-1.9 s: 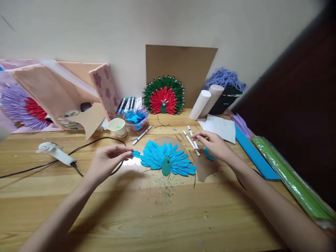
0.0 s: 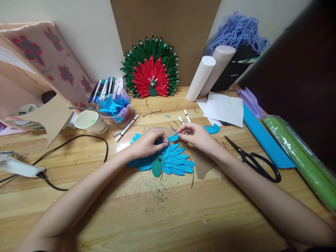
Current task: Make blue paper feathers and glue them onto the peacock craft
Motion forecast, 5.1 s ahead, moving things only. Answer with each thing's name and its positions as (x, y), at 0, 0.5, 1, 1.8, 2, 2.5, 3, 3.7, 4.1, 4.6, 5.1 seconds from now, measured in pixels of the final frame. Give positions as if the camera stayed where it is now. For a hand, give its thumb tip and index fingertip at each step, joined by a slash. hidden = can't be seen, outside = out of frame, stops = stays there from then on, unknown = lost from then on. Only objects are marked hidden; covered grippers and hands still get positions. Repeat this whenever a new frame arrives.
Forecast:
left hand: (167, 144)/(169, 144) (163, 148)/(167, 146) (166, 144)/(168, 143) (168, 145)/(169, 144) (168, 145)/(170, 144) (168, 145)/(169, 144) (165, 133)/(167, 136) (160, 150)/(163, 153) (134, 141)/(128, 148) (104, 87)/(108, 85) (140, 137)/(140, 137)
right hand: (178, 136)/(178, 133) (175, 142)/(173, 140) (174, 143)/(172, 141) (175, 141)/(175, 142) (176, 141)/(175, 142) (178, 139)/(176, 140) (183, 128)/(181, 132) (162, 147)/(164, 153) (147, 148)/(153, 153) (171, 134)/(168, 134) (195, 137)/(192, 140)

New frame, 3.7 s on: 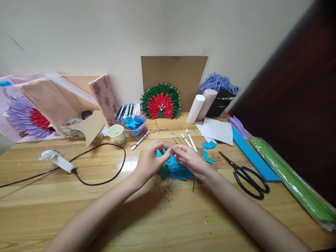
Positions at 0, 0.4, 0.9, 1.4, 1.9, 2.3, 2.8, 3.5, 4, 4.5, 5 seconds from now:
blue paper feather: (207, 146) (207, 146) (207, 146) (207, 146) (207, 146) (207, 144) (211, 142) (198, 146) (199, 149) stops
left hand: (170, 150)/(172, 152) (154, 142)/(152, 146) (133, 110)/(135, 109) (153, 146)/(153, 146) (167, 144)/(164, 148) (199, 153)/(199, 155) (199, 148)/(201, 149) (203, 148)/(199, 149) (202, 148)/(199, 151) stops
right hand: (172, 147)/(172, 154) (164, 145)/(166, 152) (177, 142)/(175, 144) (195, 148)/(193, 152) (209, 144)/(206, 144) (209, 145)/(208, 143) (211, 141)/(213, 139) (202, 146)/(199, 145) (202, 150)/(197, 147) (203, 150)/(197, 147) (202, 147)/(200, 147)

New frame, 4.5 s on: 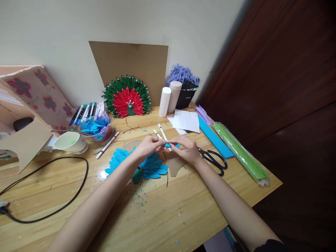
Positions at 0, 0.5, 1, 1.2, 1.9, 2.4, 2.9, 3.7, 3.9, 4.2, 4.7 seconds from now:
blue paper feather: (167, 145) (169, 143) (170, 143) (168, 144) (167, 141) stops
right hand: (171, 145)/(166, 143) (170, 142)/(169, 143) (170, 142)/(171, 142) (169, 143)/(169, 143) (172, 140)/(171, 138) (172, 144)/(170, 143) (173, 146)/(169, 145) (173, 140)/(172, 140) stops

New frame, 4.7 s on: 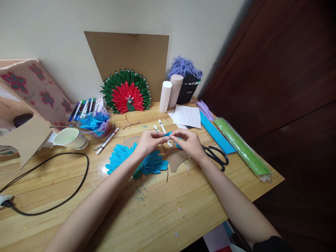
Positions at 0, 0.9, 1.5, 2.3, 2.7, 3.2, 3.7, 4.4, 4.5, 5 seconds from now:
left hand: (172, 139)/(170, 137) (172, 135)/(171, 139) (174, 140)/(173, 141) (172, 136)/(171, 139) (170, 135)/(169, 139) (171, 136)/(169, 143) (170, 138)/(166, 144) (173, 138)/(171, 141) stops
right hand: (171, 137)/(170, 136) (172, 138)/(171, 136) (170, 139)/(171, 138) (172, 137)/(176, 131) (172, 137)/(176, 132) (172, 139)/(176, 136) (175, 134)/(174, 132) (174, 138)/(172, 138) stops

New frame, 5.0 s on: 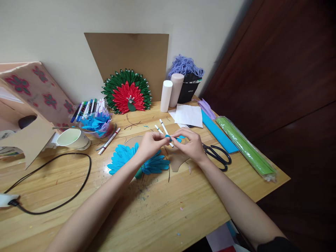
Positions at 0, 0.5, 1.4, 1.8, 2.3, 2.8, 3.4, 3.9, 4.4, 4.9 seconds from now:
blue paper feather: (168, 137) (168, 140) (170, 137) (170, 141) (169, 141) (170, 142) (169, 144) (168, 142) stops
right hand: (173, 138)/(172, 139) (174, 142)/(168, 142) (173, 135)/(170, 135) (171, 140)/(168, 142) (170, 140)/(170, 144) (171, 141)/(168, 144) (170, 145)/(169, 147) (170, 144)/(171, 149) (169, 143)/(169, 147) (169, 142)/(168, 141)

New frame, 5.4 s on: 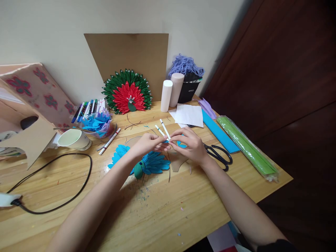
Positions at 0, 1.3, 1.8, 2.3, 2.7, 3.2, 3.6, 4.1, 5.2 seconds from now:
blue paper feather: (168, 141) (166, 144) (169, 142) (171, 140) (169, 141) (138, 119) hidden hidden hidden
blue paper feather: hidden hidden hidden hidden hidden hidden (182, 135) (181, 134) (170, 139)
left hand: (170, 136)/(170, 146) (172, 147)/(168, 147) (171, 142)/(168, 148) (171, 142)/(170, 146) (168, 142)/(165, 146) (136, 121)/(136, 125) (103, 113)/(99, 108) (154, 134)/(161, 131) (165, 141)/(165, 142)
right hand: (172, 144)/(169, 142) (171, 144)/(173, 142) (172, 143)/(174, 140) (172, 142)/(176, 137) (173, 141)/(173, 135) (170, 140)/(170, 135) (184, 130)/(181, 129) (183, 136)/(182, 135) (174, 134)/(170, 136)

